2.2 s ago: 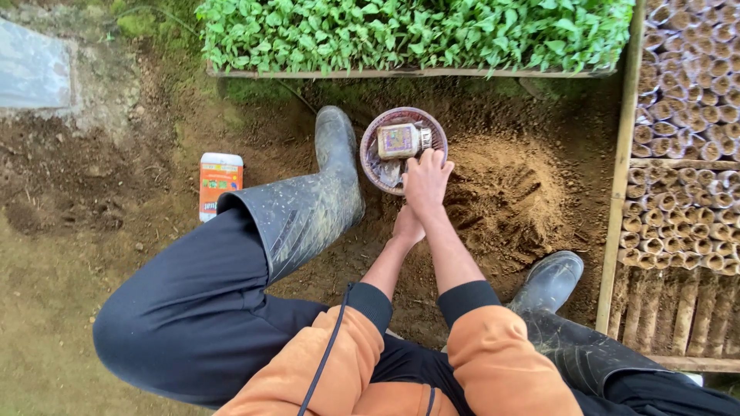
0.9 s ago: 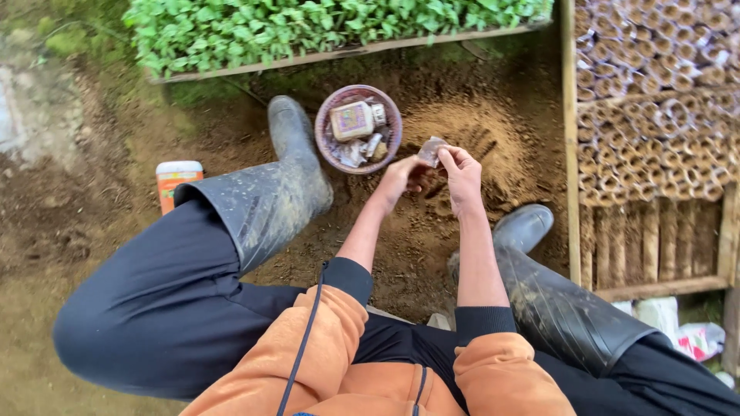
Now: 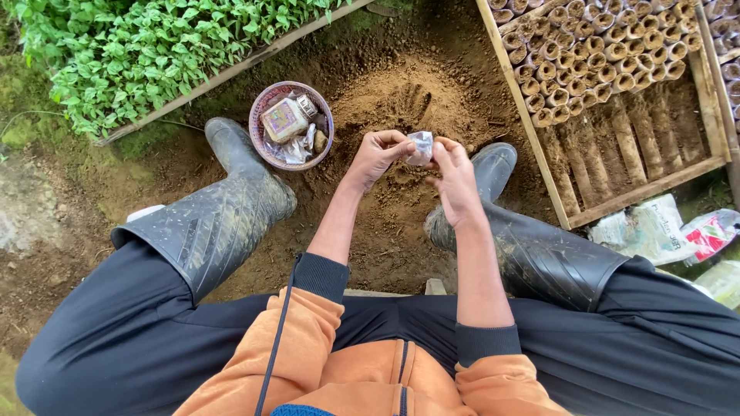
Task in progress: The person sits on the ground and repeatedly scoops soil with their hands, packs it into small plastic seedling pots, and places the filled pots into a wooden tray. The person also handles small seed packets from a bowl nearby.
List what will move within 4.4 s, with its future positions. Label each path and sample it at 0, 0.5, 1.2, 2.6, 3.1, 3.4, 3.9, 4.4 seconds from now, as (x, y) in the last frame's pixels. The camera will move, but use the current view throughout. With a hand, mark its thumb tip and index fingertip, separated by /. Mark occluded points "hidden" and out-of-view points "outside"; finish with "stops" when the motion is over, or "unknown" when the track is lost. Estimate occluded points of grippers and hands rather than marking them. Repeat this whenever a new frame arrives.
small clear plastic seedling bag: (419, 147) (420, 143) (423, 129) (428, 137) (418, 137) (428, 138) (421, 139) (418, 142)
left hand: (419, 145)/(414, 147) (408, 135)/(412, 137) (418, 134)/(421, 133) (411, 118)/(415, 115) (405, 118)/(401, 101) (427, 147)/(424, 115) (410, 122)/(411, 103) (411, 138)/(403, 98)
right hand: (436, 144)/(432, 140) (433, 139)/(436, 133) (421, 137)/(424, 137) (438, 133)/(433, 134) (426, 138)/(423, 141) (439, 135)/(434, 136) (431, 133)/(426, 135) (431, 138)/(427, 140)

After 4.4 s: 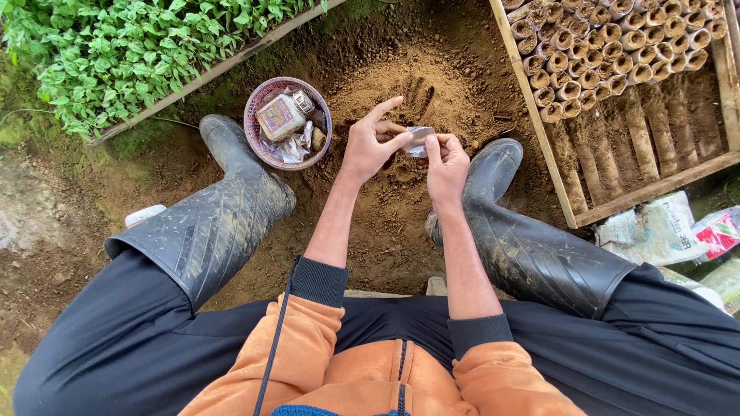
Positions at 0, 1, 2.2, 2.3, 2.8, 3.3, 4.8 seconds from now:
small clear plastic seedling bag: (417, 140) (378, 119) (390, 157) (386, 158) (378, 155) (386, 165) (380, 155)
left hand: (410, 136)/(401, 94) (366, 108)/(355, 71) (411, 183)/(399, 171) (408, 182)/(402, 164) (403, 182)/(391, 172) (403, 180)/(394, 176) (397, 181)/(386, 173)
right hand: (430, 136)/(426, 137) (392, 139)/(398, 129) (402, 166)/(390, 145) (396, 166)/(382, 144) (408, 155)/(395, 136) (401, 158)/(390, 113) (409, 154)/(399, 148)

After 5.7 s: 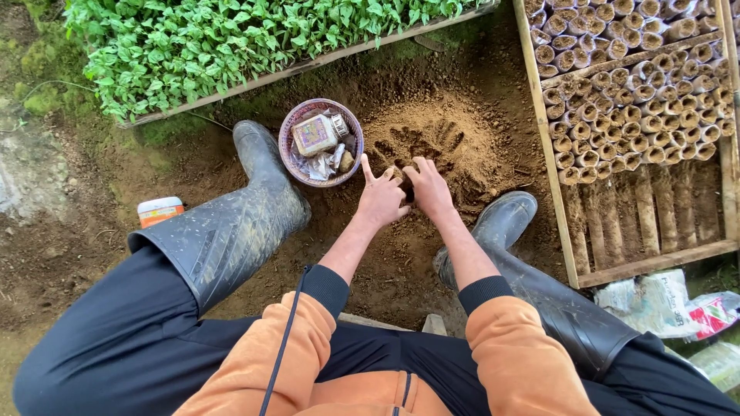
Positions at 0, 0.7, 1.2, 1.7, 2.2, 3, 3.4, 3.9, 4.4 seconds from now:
left hand: (406, 208)/(400, 196) (407, 208)/(401, 197) (409, 206)/(404, 194) (407, 209)/(399, 195) (406, 207)/(402, 191) (383, 168)/(403, 177) (384, 158)/(398, 172) (383, 156)/(393, 166) (402, 156)/(413, 165)
right hand: (417, 185)/(406, 169) (423, 183)/(415, 155) (407, 184)/(407, 160) (418, 190)/(405, 151) (408, 186)/(403, 163) (403, 183)/(404, 167) (405, 172)/(410, 161) (415, 182)/(409, 180) (405, 178)/(417, 156)

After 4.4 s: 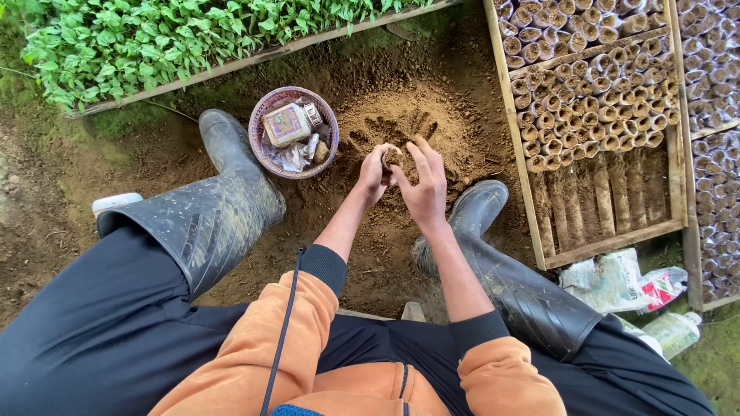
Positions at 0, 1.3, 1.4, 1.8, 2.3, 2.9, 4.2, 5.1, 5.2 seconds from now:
small clear plastic seedling bag: (391, 159) (390, 161) (389, 162) (390, 161) (368, 156) (382, 156) (389, 158) stops
left hand: (389, 143)/(399, 152) (390, 143)/(401, 152) (390, 142)/(399, 150) (386, 141)/(397, 151) (369, 141)/(376, 151) (379, 142)/(386, 148) (383, 145)/(398, 148) (382, 150)/(390, 153) (385, 144)/(397, 147)
right hand: (394, 164)/(407, 141) (405, 171)/(384, 150) (403, 174)/(383, 154) (403, 170)/(385, 151) (384, 180)/(384, 154) (381, 165)/(389, 139) (380, 177)/(380, 151) (379, 177)/(378, 153) (381, 174)/(385, 148)

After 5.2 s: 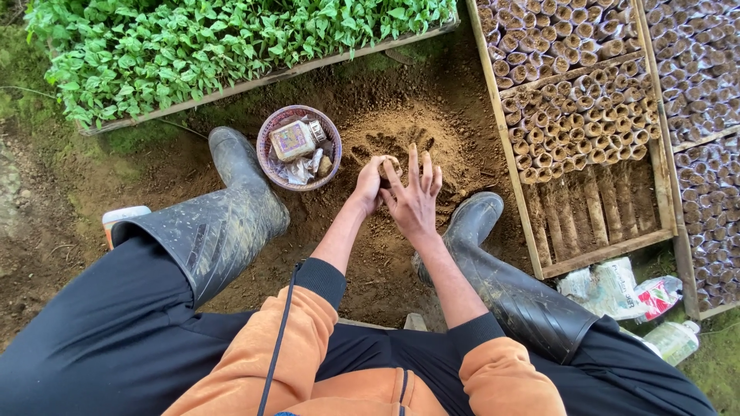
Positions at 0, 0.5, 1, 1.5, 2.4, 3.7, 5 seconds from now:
small clear plastic seedling bag: (388, 169) (390, 172) (389, 173) (389, 176) (469, 166) (639, 152) hidden
left hand: (384, 158)/(395, 160) (384, 162)/(395, 164) (385, 163)/(396, 166) (382, 164)/(392, 168) (413, 188)/(399, 182) (402, 246)/(413, 211) (404, 247)/(414, 210)
right hand: (380, 185)/(384, 160) (384, 190)/(383, 170) (382, 190)/(387, 165) (384, 189)/(386, 174) (466, 181)/(462, 170) (643, 150)/(647, 152) (671, 165)/(670, 152)

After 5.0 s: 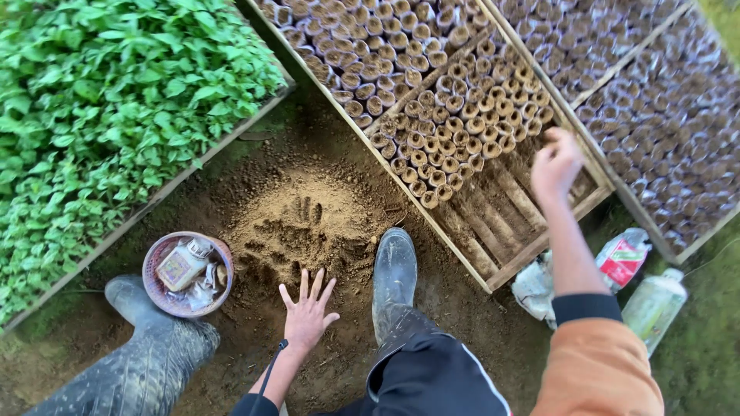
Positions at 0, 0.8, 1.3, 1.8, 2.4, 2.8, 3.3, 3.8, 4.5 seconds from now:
small clear plastic seedling bag: hidden hidden hidden hidden (235, 254) (289, 258) (309, 271) (321, 254) (316, 255)
left hand: (340, 314)/(332, 278) (281, 282)/(274, 273) (296, 290)/(268, 281) (295, 283)/(271, 276) (306, 278)/(300, 278) (260, 249)/(274, 248) (299, 263)/(301, 261) (289, 250)/(293, 249) (307, 261)/(297, 230)
right hand: (554, 147)/(547, 134) (347, 262)/(338, 243) (269, 249)/(269, 241) (237, 249)/(242, 242) (241, 249)/(241, 248) (298, 262)/(305, 239) (327, 268)/(332, 247) (336, 252)/(335, 252) (327, 253)/(330, 251)

